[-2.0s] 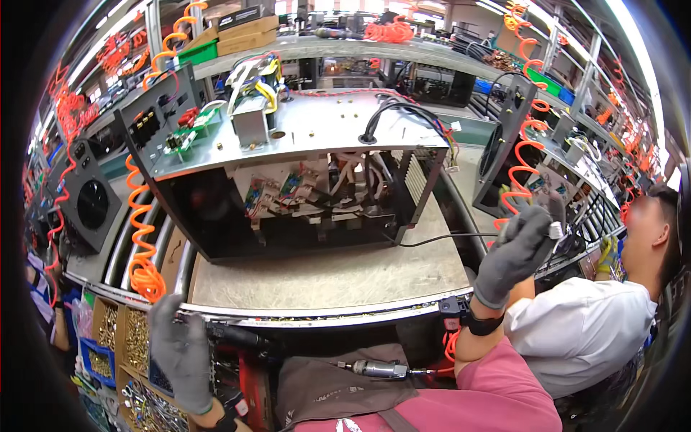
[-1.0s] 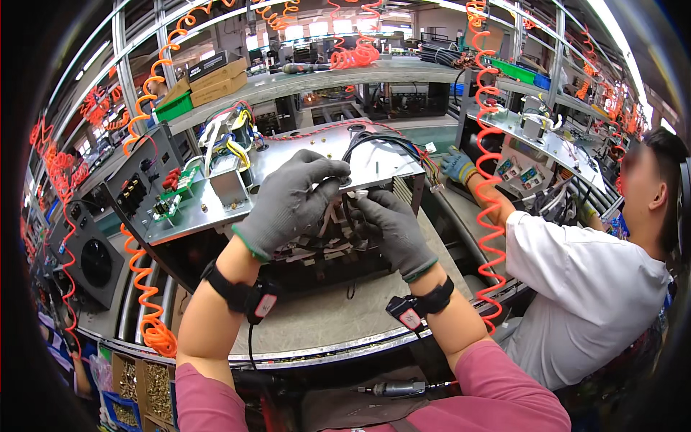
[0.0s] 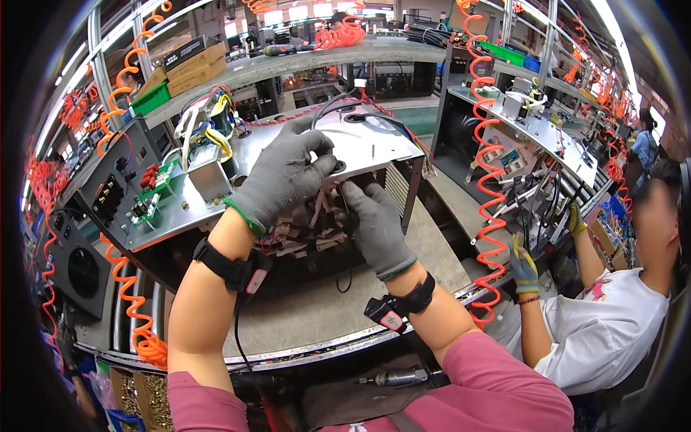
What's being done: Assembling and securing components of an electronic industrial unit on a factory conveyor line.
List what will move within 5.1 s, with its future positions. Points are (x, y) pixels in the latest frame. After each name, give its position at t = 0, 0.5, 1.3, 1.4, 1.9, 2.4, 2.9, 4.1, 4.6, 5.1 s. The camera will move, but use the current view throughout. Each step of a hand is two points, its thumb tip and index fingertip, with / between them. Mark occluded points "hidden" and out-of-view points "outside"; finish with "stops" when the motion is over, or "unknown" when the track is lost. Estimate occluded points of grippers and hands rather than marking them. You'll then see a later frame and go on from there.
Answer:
black cable with white connector: (345, 221) (322, 204) (336, 204) (335, 204) (335, 202) (329, 211) (327, 223) (319, 120) (305, 101) (298, 119)
left hand: (327, 162)/(324, 149) (326, 170)/(330, 156) (331, 168)/(332, 155) (331, 167)/(332, 155) (331, 165)/(328, 151) (331, 163)/(326, 147) (337, 165)/(328, 151) (261, 87)/(264, 67) (241, 111)/(246, 104) (204, 71)/(232, 79)
right hand: (349, 186)/(344, 191) (338, 181)/(330, 174) (351, 163)/(337, 162) (351, 160)/(339, 164) (345, 158)/(336, 160) (343, 154)/(335, 158) (336, 181)/(316, 179) (338, 154)/(346, 149) (339, 151)/(350, 144) (344, 164)/(365, 134)

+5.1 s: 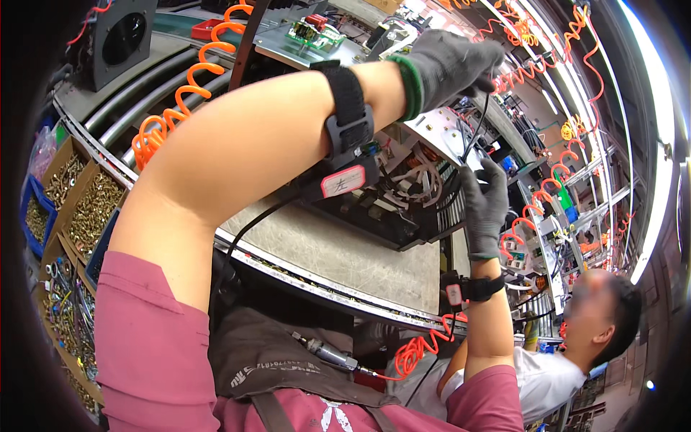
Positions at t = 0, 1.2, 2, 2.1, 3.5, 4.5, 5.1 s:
open machine chassis with silver plate: (378, 140) (378, 140) (378, 140) (378, 140) (378, 140) (338, 130) (331, 131)
black cable with white connector: (480, 121) (504, 135) stops
black pneumatic ratchet wrench: hidden (195, 254) (154, 250) (157, 260) (309, 270) (322, 267) (306, 237)
orange coiled air hose: (160, 132) (160, 132) outside outside (296, 254) (357, 257) (327, 262)
left hand: (511, 56)/(498, 69) (237, 288)/(226, 284) (274, 321)/(263, 291) (282, 329)/(275, 302) (350, 284)/(355, 269) (370, 237)/(369, 243) (364, 231)/(364, 230)
right hand: (461, 167)/(481, 163) (441, 224)/(458, 222) (331, 215)/(325, 206) (328, 203)/(321, 196) (351, 323)/(359, 288) (397, 222)/(422, 207) (393, 218)/(421, 204)

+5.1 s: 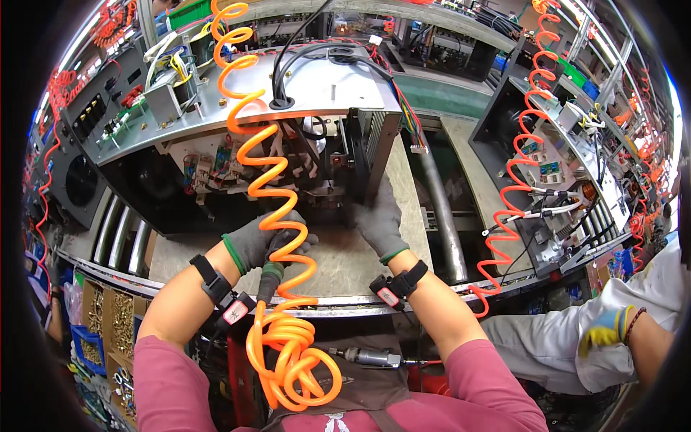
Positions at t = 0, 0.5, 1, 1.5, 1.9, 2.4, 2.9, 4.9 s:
open machine chassis with silver plate: (248, 146) (252, 142) (250, 136) (247, 136) (243, 136) (235, 142) stops
black pneumatic ratchet wrench: (279, 257) (301, 258) (298, 253) (304, 254) (297, 246) (285, 334) (265, 288) (236, 295)
orange coiled air hose: (286, 281) (309, 279) (307, 276) (316, 277) (309, 273) (320, 339) (262, 160) (246, 146)
left hand: (301, 235)/(304, 233) (316, 250)/(317, 246) (315, 250)/(316, 238) (315, 245)/(320, 233) (308, 217)/(314, 222) (285, 314)/(312, 301) (282, 333)/(213, 312) (238, 305)/(225, 294)
right hand: (347, 197)/(376, 162) (343, 199)/(375, 165) (344, 197)/(369, 167) (346, 198)/(368, 169) (357, 212)/(380, 182) (298, 355)/(269, 315) (242, 309)/(237, 289) (67, 178)/(101, 159)

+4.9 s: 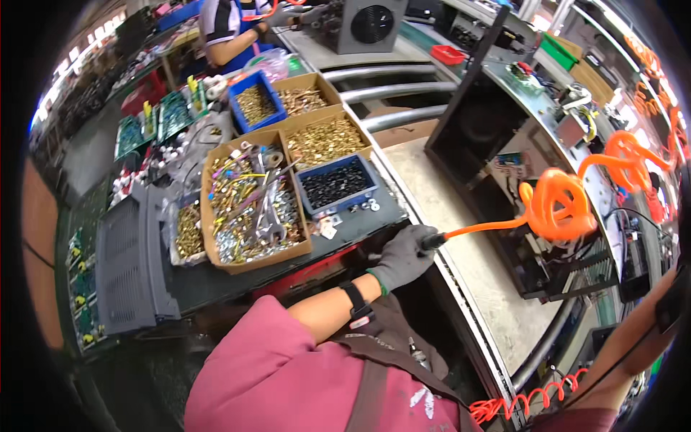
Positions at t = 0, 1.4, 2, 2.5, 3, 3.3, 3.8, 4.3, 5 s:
open machine chassis with silver plate: (534, 167) (534, 167) (534, 167) (534, 167) (537, 187) (538, 186) (541, 186) (536, 175) (522, 151)
silver combination wrench: (265, 205) (247, 186) (470, 268) (486, 286) (508, 300) (525, 305) (525, 301) (478, 252) (499, 160)
orange coiled air hose: (561, 203) (488, 137) (488, 137) (488, 137) (488, 137) (488, 137) (488, 137) (488, 137) (473, 133)
left hand: (429, 250)/(432, 234) (240, 181)/(247, 185) (473, 258)/(479, 271) (494, 296)/(494, 278) (513, 309)/(517, 296) (536, 310)/(526, 308) (532, 308)/(527, 305) (492, 262)/(486, 241) (503, 156)/(499, 180)
right hand: (623, 170)/(603, 162) (481, 273)/(468, 269) (587, 316)/(584, 304) (599, 279)/(610, 279) (590, 261)/(608, 266) (591, 261)/(606, 265) (592, 266)/(606, 270) (591, 274)/(604, 280) (581, 231)/(595, 236)

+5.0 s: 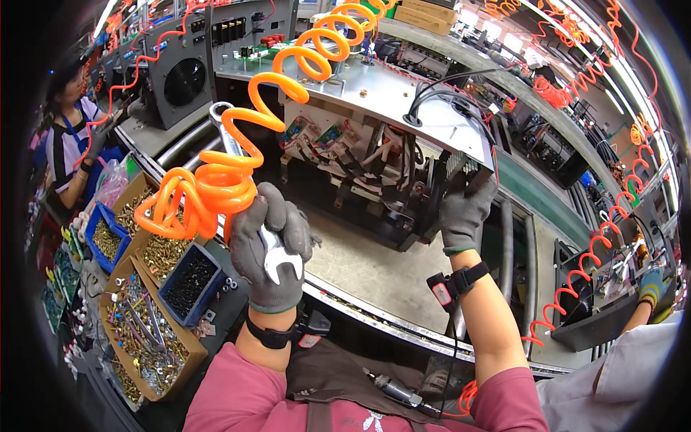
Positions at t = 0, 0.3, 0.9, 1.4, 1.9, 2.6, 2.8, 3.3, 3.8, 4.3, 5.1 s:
open machine chassis with silver plate: (351, 130) (319, 115) (271, 101) (252, 102) stops
silver combination wrench: (254, 200) (253, 197) (325, 252) (238, 279) (135, 288) (144, 322) (144, 322) (144, 322) hidden hidden hidden
orange coiled air hose: (216, 189) (208, 189) (278, 174) stops
left hand: (254, 193)/(268, 219) (248, 204)/(268, 235) (328, 264)/(351, 266) (247, 341)/(220, 292) (133, 316)/(124, 287) (321, 330)/(320, 301) (349, 331)/(351, 304) (235, 243)/(237, 224) (198, 73)/(194, 94) (213, 137)/(214, 129) (182, 62)/(187, 62)
right hand: (459, 174)/(481, 169) (410, 153)/(444, 139) (327, 138)/(346, 105) (321, 155)/(317, 144) (366, 175)/(361, 179) (414, 274)/(403, 271) (432, 294)/(424, 288) (411, 331)/(416, 317) (404, 337)/(407, 328) (403, 340)/(405, 329) (402, 333)/(408, 323)

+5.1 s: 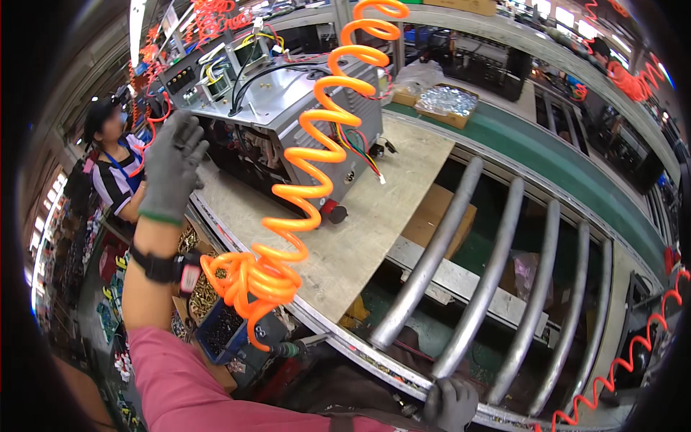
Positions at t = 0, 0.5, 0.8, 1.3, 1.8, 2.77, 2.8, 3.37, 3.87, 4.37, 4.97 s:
silver pneumatic screwdriver: (417, 425) (417, 425) (417, 425) outside hidden hidden hidden hidden (313, 366) (304, 374) (295, 383)
red coiled air hose: (621, 367) (621, 367) (621, 367) hidden (633, 330) (643, 292) (644, 298) (663, 293) hidden (651, 301) (168, 104)
left hand: (175, 119)/(186, 113) outside outside outside (421, 431)/(431, 428) (379, 402)/(380, 393) (374, 404)/(373, 396) (353, 404)/(333, 409) outside/(225, 412) unknown
right hand: (437, 389)/(444, 381) (507, 391)/(528, 383) (577, 407)/(589, 405) outside/(527, 430) (610, 412)/(608, 402) unknown

